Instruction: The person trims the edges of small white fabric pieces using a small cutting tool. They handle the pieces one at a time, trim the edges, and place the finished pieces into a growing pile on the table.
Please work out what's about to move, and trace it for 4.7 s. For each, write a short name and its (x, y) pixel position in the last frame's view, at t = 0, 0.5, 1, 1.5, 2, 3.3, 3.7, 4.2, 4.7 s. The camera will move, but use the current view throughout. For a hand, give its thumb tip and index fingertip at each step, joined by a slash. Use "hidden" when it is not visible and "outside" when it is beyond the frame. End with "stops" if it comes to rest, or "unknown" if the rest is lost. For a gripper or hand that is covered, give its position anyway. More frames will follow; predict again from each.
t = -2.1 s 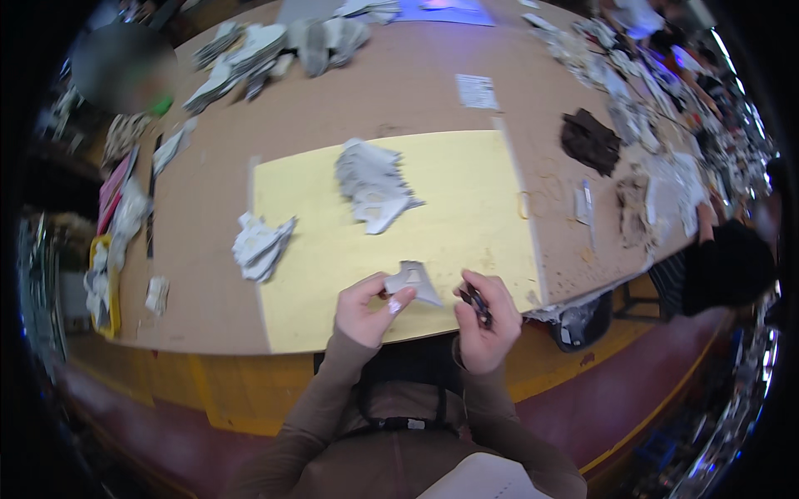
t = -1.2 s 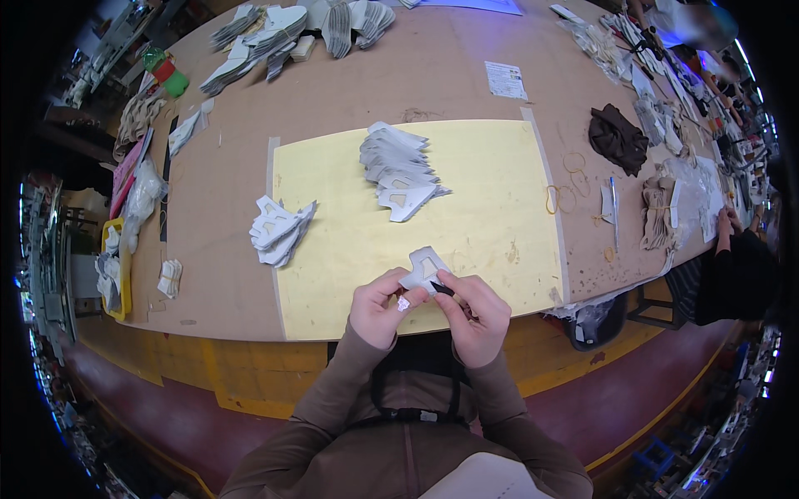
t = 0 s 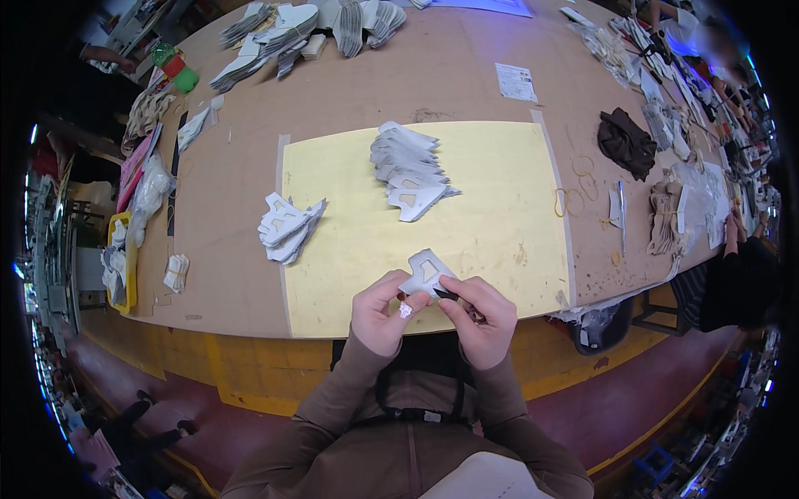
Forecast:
small thread snips: (462, 303) (461, 303) (460, 296) (457, 282) (447, 276) (461, 306) (451, 303) (467, 291) (461, 292)
white fabric piece with cutout: (428, 273) (429, 275) (442, 271) (425, 258) (422, 256) (415, 257) (406, 276) (379, 244) (294, 220)
left hand: (425, 295)/(427, 295) (423, 295)/(426, 295) (433, 290)/(431, 283) (423, 275)/(416, 274) (417, 272)/(415, 273) (410, 275)/(411, 272) (411, 293)/(414, 283) (361, 257)/(378, 263) (284, 245)/(292, 254)
right hand: (442, 301)/(444, 277) (442, 301)/(442, 276) (446, 289)/(444, 270) (443, 275)/(434, 261) (442, 273)/(433, 258) (435, 307)/(439, 290) (427, 301)/(435, 280) (447, 290)/(454, 267) (441, 292)/(447, 271)

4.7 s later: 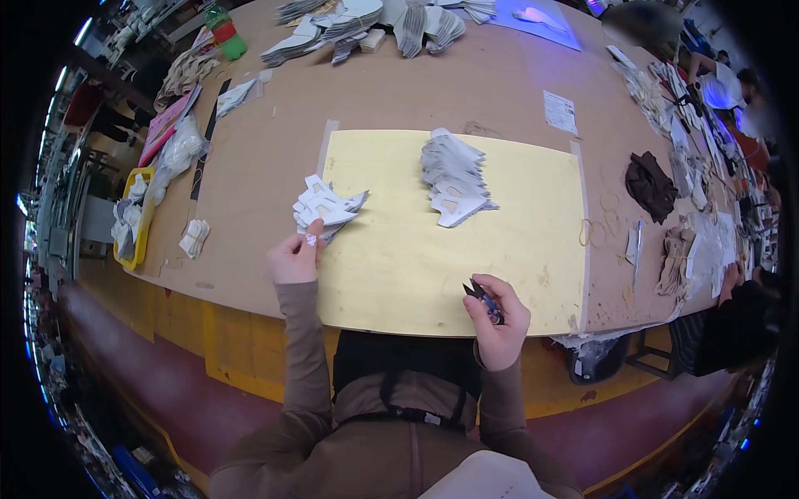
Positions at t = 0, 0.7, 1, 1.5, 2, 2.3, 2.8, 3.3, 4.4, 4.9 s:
small thread snips: (486, 302) (474, 297) (477, 295) (530, 287) (545, 271) (540, 273) (564, 301) (743, 358) (592, 470) (615, 442)
white fabric piece with cutout: (458, 207) (458, 207) (458, 207) (458, 207) (462, 206) (465, 211) (453, 209) (437, 224) stops
left hand: (315, 229)/(320, 239) (445, 289)/(444, 284) (447, 286)/(443, 281) (465, 228)/(454, 225) (463, 223)/(447, 195) (465, 221)/(454, 199) (443, 215)/(435, 216) (428, 226)/(423, 227) (429, 230)/(423, 232) (427, 228)/(421, 225)
right hand: (466, 299)/(476, 280) (461, 294)/(465, 286) (464, 290)/(468, 284) (515, 288)/(524, 274) (533, 267)/(537, 252) (533, 266)/(534, 250) (567, 273)/(553, 249) unknown

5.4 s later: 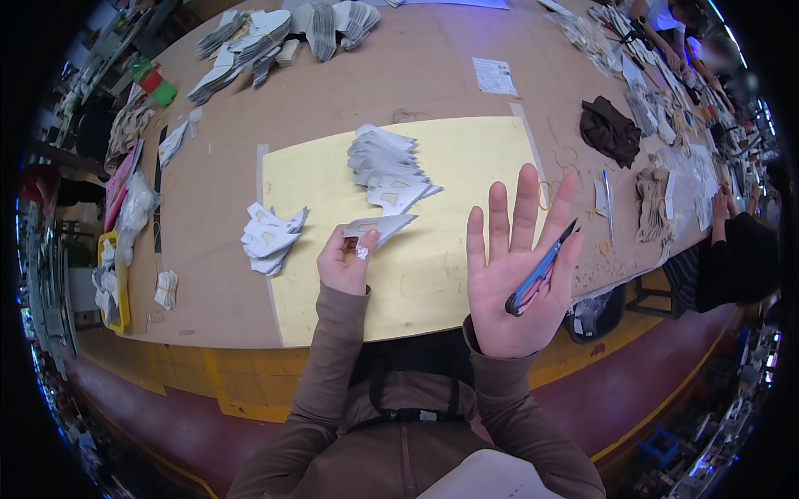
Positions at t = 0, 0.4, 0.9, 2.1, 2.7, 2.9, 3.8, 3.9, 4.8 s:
small thread snips: (539, 272) (608, 455) hidden hidden (619, 446) (584, 317) (461, 310) (454, 303) (447, 310)
white fabric piece with cutout: (380, 227) (379, 227) (378, 227) (376, 225) (373, 225) (375, 225) (428, 277) (425, 279) (415, 285)
left hand: (373, 232)/(369, 229) (370, 230)/(366, 227) (368, 231)/(363, 223) (366, 230)/(361, 222) (365, 229)/(361, 224) (365, 232)/(361, 225) (424, 297)/(418, 272) (422, 301)/(416, 274) (409, 313)/(402, 276)
right hand: (589, 239)/(572, 177) (660, 422)/(725, 373) unknown

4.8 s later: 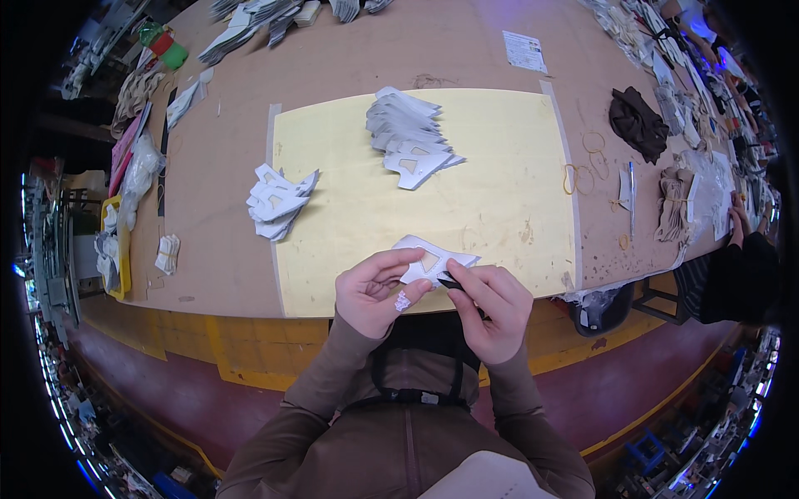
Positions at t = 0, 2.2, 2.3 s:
small thread snips: (462, 289) (435, 290) (434, 291)
white fabric piece with cutout: (431, 261) (426, 241) (421, 240)
left hand: (421, 289)/(416, 249) (412, 263)/(400, 232) (409, 262)/(397, 230)
right hand: (456, 290)/(454, 261) (429, 303)/(414, 286) (426, 302)/(409, 286)

